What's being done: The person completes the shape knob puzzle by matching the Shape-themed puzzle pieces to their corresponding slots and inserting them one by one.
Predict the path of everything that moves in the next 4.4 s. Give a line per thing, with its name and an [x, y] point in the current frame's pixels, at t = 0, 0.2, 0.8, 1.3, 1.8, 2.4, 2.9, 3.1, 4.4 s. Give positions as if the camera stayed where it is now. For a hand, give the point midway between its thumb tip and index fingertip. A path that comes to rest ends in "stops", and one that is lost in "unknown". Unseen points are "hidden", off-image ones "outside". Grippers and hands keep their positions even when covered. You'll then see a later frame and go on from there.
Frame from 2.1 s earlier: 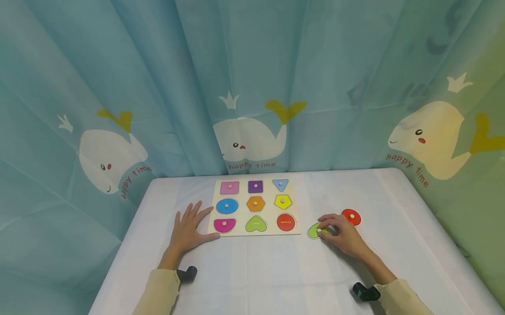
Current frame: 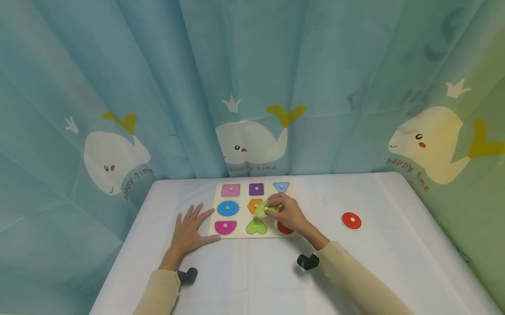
green heart puzzle piece: [266, 209] [261, 213] [256, 222] [257, 226] stops
right hand: [265, 211] [260, 214] [255, 224] [255, 227] [255, 227] [255, 228] [261, 216] [269, 213] [347, 212]

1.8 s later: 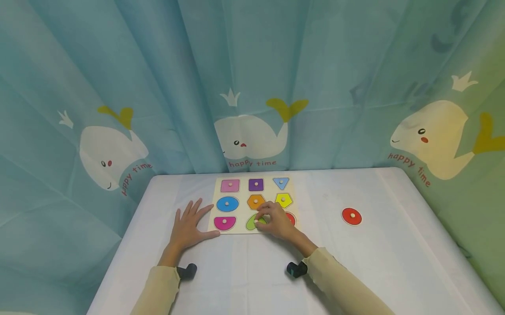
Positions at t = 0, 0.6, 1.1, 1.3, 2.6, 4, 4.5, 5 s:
right hand: [255, 223] [255, 224] [261, 212] [269, 210] [347, 208] [351, 217] stops

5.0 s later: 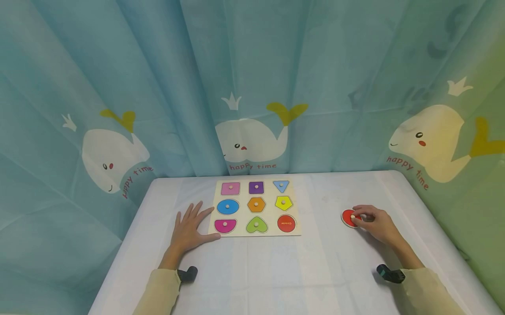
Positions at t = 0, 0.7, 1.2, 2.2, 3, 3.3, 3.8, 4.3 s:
red circle puzzle piece: [352, 218] [339, 204] [322, 200] [293, 210] [286, 222] stops
right hand: [352, 218] [341, 204] [324, 199] [294, 211] [287, 224] stops

